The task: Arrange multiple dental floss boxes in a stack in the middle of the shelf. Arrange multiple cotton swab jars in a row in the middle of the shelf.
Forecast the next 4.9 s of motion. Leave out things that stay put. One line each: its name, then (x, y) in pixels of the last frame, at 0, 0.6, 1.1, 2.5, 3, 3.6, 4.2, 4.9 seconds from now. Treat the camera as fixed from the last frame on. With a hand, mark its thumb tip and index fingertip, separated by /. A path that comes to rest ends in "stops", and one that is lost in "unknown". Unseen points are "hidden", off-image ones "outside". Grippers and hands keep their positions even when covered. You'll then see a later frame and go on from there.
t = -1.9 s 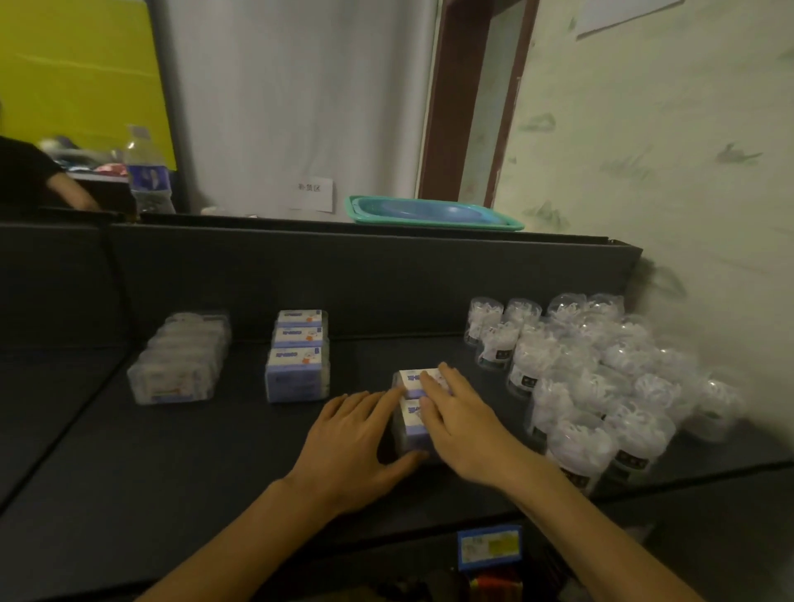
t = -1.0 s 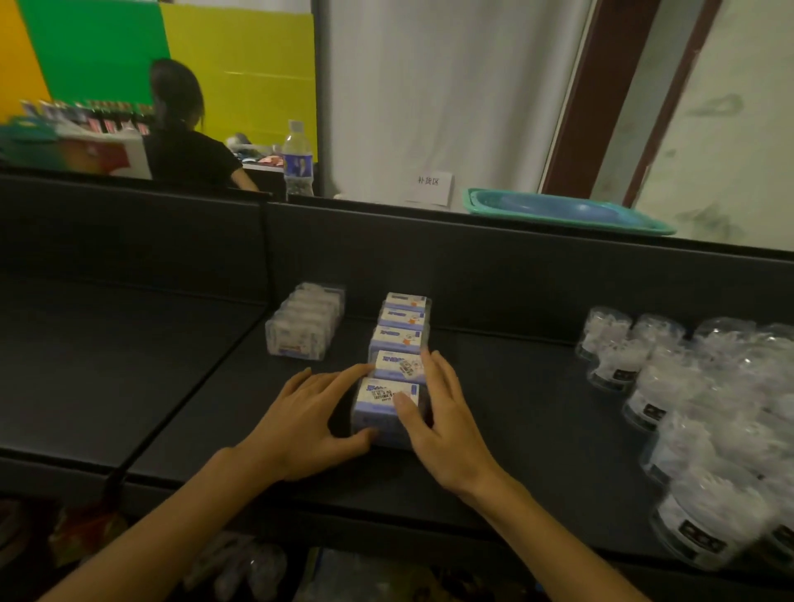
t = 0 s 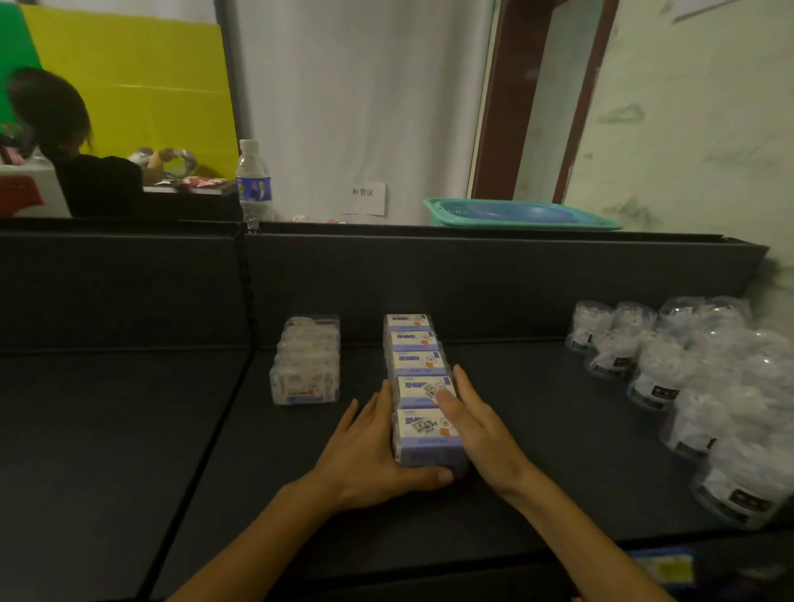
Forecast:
pair of blue and white dental floss boxes: (427, 422) (432, 419) (438, 425) (443, 421) stops
bunch of six black-label cotton swab jars: (643, 351) (643, 351) (643, 351) (643, 351) (643, 351) (643, 351) (636, 353) (614, 356)
left hand: (449, 472)/(417, 380) (460, 468)/(423, 377) (459, 470)/(398, 367) (418, 347)/(405, 315) (520, 366)/(508, 314) (657, 353)/(618, 318) (646, 328)/(596, 303) (622, 334)/(576, 306)
right hand: (436, 396)/(445, 358) (430, 396)/(429, 360) (438, 391)/(447, 350) (449, 314)/(460, 278) (644, 374)/(650, 318) (692, 326)/(688, 293) (631, 319)/(631, 300) (606, 323)/(602, 308)

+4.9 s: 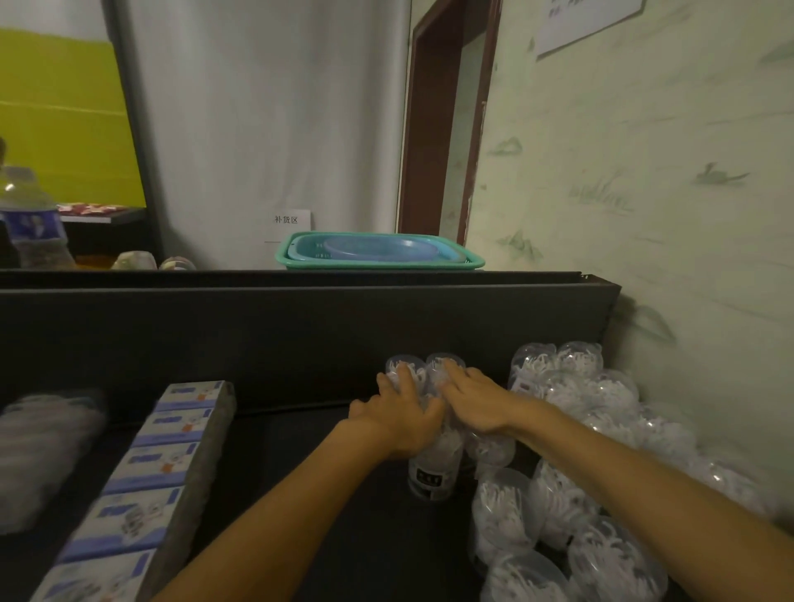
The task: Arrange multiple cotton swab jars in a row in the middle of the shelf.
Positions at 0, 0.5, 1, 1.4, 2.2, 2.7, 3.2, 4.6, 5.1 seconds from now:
bunch of six black-label cotton swab jars: (440, 425) (369, 433) (319, 438) (317, 440) (316, 435) (310, 425) stops
bunch of four black-label cotton swab jars: (558, 540) (558, 540) (558, 540) (558, 540) (558, 540) (558, 540) (558, 540) (424, 583) outside
left hand: (441, 400)/(406, 362) (360, 409)/(335, 372) (292, 416)/(290, 378) (296, 395)/(284, 369) (302, 388)/(285, 363) (304, 383)/(286, 351) (438, 498)/(426, 420) outside/(376, 497) outside/(288, 504)
right hand: (440, 381)/(447, 360) (360, 386)/(371, 364) (315, 385)/(328, 365) (322, 385)/(337, 361) (326, 385)/(346, 357) (346, 378)/(360, 341) (513, 481)/(519, 416) (444, 547)/(437, 479) (343, 564)/(359, 478)

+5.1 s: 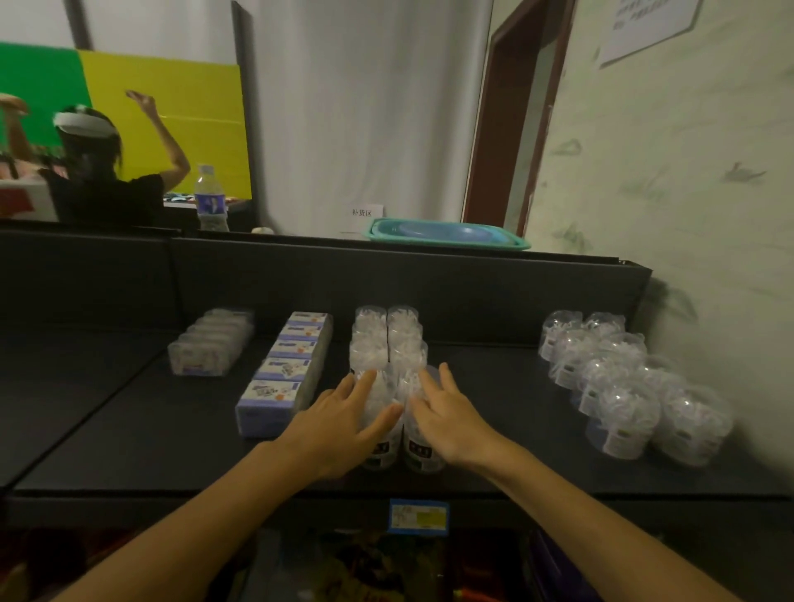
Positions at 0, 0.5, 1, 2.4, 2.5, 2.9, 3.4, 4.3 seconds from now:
bunch of four black-label cotton swab jars: (401, 420) (391, 415) (392, 414) (393, 413) (394, 413) (384, 388) stops
left hand: (400, 410)/(376, 365) (391, 401)/(368, 358) (391, 389)/(363, 348) (385, 355)/(357, 327) (383, 349)/(357, 322) (401, 342)/(392, 310) (543, 379)/(526, 339) (585, 320)/(556, 299)
right hand: (408, 390)/(418, 359) (397, 382)/(413, 354) (408, 374)/(431, 347) (402, 365)/(428, 342) (404, 363)/(435, 339) (440, 359)/(457, 326) (630, 390)/(638, 351) (601, 309)/(610, 302)

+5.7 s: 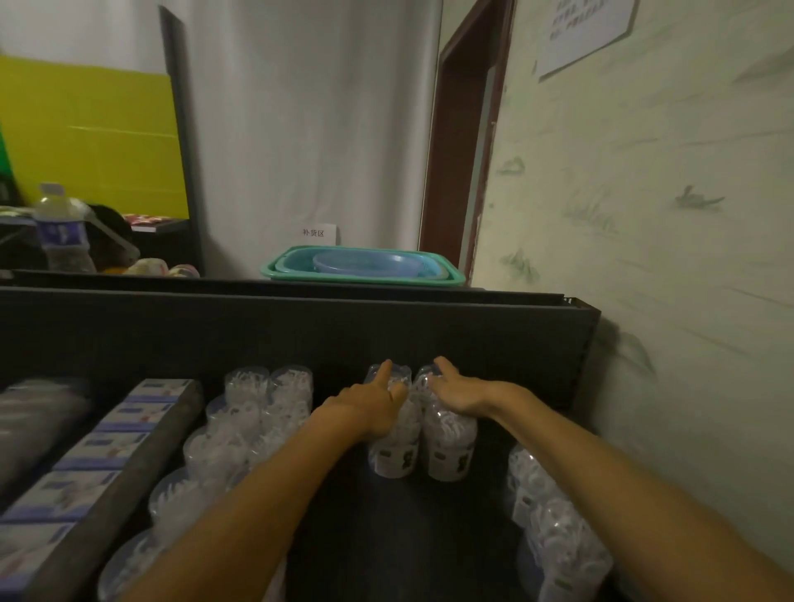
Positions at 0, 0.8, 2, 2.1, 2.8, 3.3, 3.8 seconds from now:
bunch of four white-label cotton swab jars: (421, 423) (408, 421) (399, 399) stops
bunch of four white-label cotton swab jars: (564, 521) (564, 521) (564, 521) (564, 521) (537, 525) (451, 532) (433, 521)
left hand: (397, 394)/(383, 357) (383, 394)/(372, 356) (535, 422)/(511, 375) (580, 459)/(550, 397) (564, 530)/(513, 443) (470, 540)/(427, 444) (439, 524)/(406, 441)
right hand: (429, 380)/(440, 359) (421, 379)/(429, 354) (559, 409)/(558, 367) (594, 434)/(589, 391) (546, 471)/(540, 423) (464, 476)/(463, 422) (446, 472)/(448, 419)

